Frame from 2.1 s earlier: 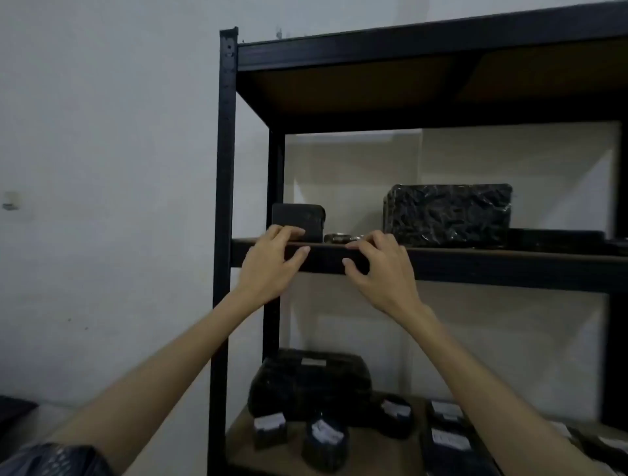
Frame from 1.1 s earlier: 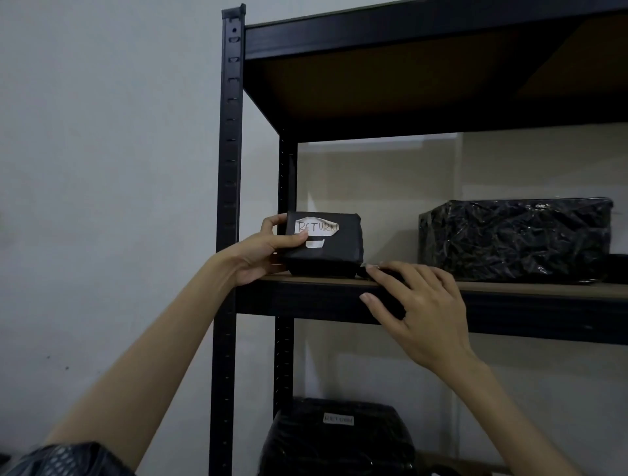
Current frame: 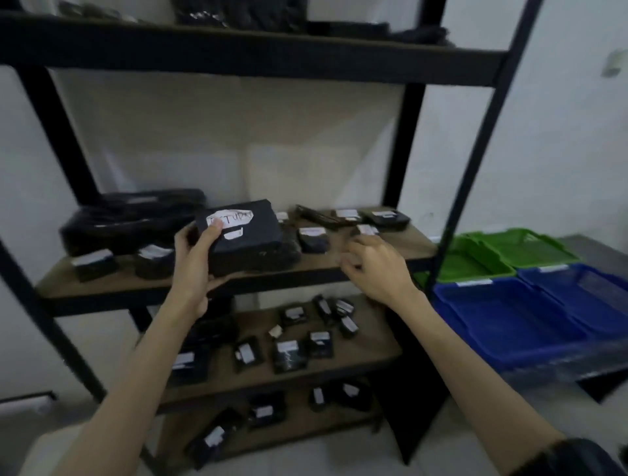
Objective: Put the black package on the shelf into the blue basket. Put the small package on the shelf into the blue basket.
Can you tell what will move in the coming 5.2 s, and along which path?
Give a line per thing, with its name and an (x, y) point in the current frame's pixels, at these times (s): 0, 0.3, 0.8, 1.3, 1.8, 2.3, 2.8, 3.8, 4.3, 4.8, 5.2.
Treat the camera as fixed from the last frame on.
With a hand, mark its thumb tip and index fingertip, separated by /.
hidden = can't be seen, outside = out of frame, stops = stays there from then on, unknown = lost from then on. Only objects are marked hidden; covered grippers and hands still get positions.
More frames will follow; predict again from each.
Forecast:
black box with torn RETURN label: (240, 236) (389, 280) (491, 289) (499, 301) (503, 300) stops
small square labeled packet: (96, 13) (96, 13) (96, 13) (96, 13) (96, 13) (96, 13) (96, 13) (92, 18) outside (145, 29) (418, 274)
left hand: (216, 222)/(202, 220) (378, 266)/(358, 268) (491, 273)/(467, 275) (501, 291)/(479, 294) (507, 287)/(487, 293) (485, 288)/(479, 284) (330, 213)/(316, 201) (12, 24)/(5, 15) (5, 20)/(4, 17) (81, 73)/(78, 54) (370, 302)/(370, 288)
right hand: (340, 256)/(341, 251) (458, 300)/(454, 289) (538, 290)/(534, 282) (535, 296)/(532, 281) (540, 299)/(532, 292) (514, 292)/(518, 294) (379, 180)/(371, 184) (71, 4)/(100, 17) outside (160, 19)/(170, 7) (430, 272)/(433, 263)

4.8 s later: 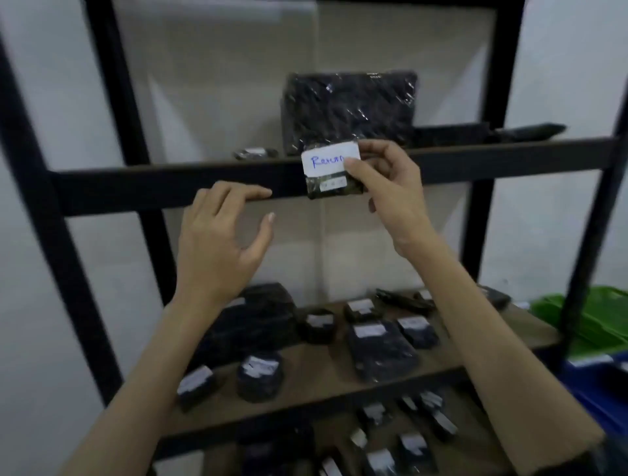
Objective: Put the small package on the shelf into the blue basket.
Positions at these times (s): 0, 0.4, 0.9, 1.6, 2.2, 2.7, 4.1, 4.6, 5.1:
small square labeled packet: (333, 170) (616, 386) outside (582, 406) (574, 405) (586, 397) stops
tiny flat packet labeled Retur: (255, 153) (255, 153) (255, 153) (255, 153) (255, 153) (255, 153) (255, 153) (263, 151) (247, 125)
left hand: (269, 215)/(264, 197) (552, 426)/(542, 405) (623, 448)/(602, 445) (579, 391)/(575, 396) (579, 390)/(578, 395) (601, 378)/(583, 376) (251, 124)/(236, 137) (252, 149)/(254, 146) (237, 120)/(239, 111)
right hand: (346, 159)/(353, 147) (624, 383)/(623, 371) outside (592, 405)/(591, 408) (587, 410)/(571, 391) (606, 364)/(594, 361) (312, 156)/(311, 153) (312, 158)/(306, 157) (328, 164)/(326, 149)

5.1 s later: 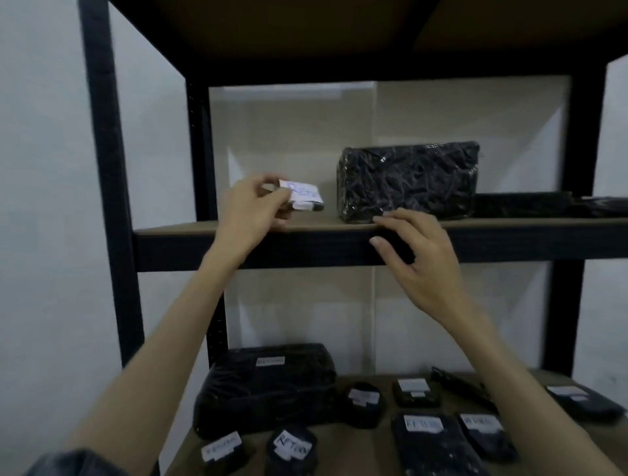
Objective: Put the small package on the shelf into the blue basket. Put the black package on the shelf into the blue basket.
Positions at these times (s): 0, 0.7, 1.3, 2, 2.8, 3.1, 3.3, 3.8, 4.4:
tiny flat packet labeled Retur: (300, 195) outside outside outside outside outside outside outside hidden
left hand: (291, 192)/(294, 183) outside outside outside outside outside outside outside outside
right hand: (377, 237)/(377, 220) outside outside outside outside outside outside outside outside

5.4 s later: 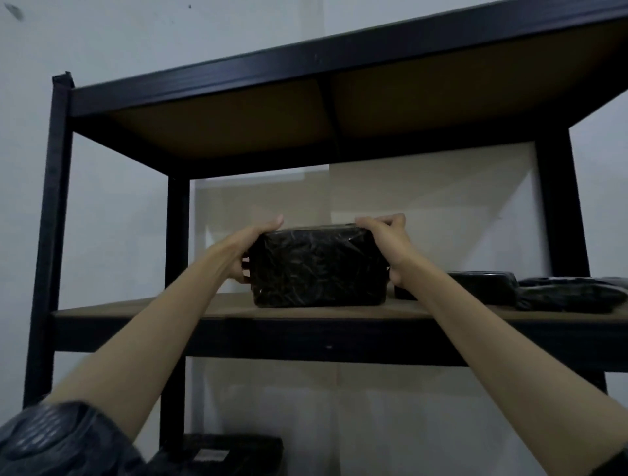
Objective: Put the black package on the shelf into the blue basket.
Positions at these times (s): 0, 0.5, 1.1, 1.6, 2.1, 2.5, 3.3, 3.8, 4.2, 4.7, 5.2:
large black plastic-wrapped box: (318, 266) (294, 235) (245, 268) (269, 269) stops
square dark wrapped RETURN package: (569, 296) (569, 296) (569, 296) (569, 296) (566, 296) (550, 273) outside hidden hidden outside outside
left hand: (287, 219)/(276, 246) (263, 284)/(239, 237) (215, 234)/(206, 246) (335, 316)/(327, 294) (519, 331)/(492, 315) (526, 338)/(496, 308) outside unknown
right hand: (356, 214)/(373, 222) (326, 289)/(347, 216) (282, 220)/(303, 224) (347, 291)/(353, 278) (578, 251)/(608, 279) (554, 277)/(565, 269) outside unknown

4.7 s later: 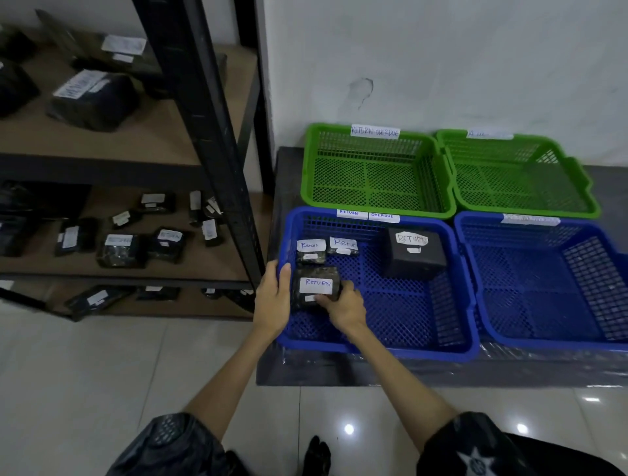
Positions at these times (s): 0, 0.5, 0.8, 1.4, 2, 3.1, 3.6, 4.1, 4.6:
long black RETURN package: hidden hidden hidden hidden hidden hidden hidden (266, 232) (378, 304)
left hand: (287, 265)/(291, 271) (290, 264)/(291, 266) (269, 276)/(270, 265) unknown
right hand: (316, 295)/(339, 287) (316, 292)/(334, 278) (291, 287)/(310, 261) unknown

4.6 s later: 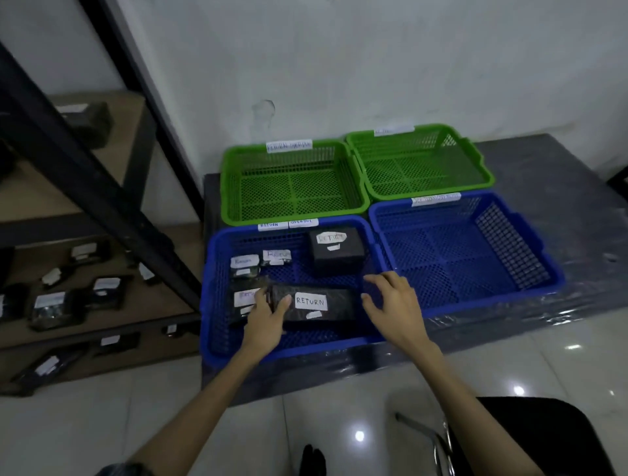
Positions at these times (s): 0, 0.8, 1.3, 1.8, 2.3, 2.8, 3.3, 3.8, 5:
long black RETURN package: (311, 305) (329, 321) stops
left hand: (289, 294)/(269, 284) (324, 318)/(321, 295) (245, 327)/(245, 312) outside unknown
right hand: (365, 293)/(368, 276) (367, 298)/(376, 277) (389, 311)/(381, 277) (23, 168)/(16, 154) unknown

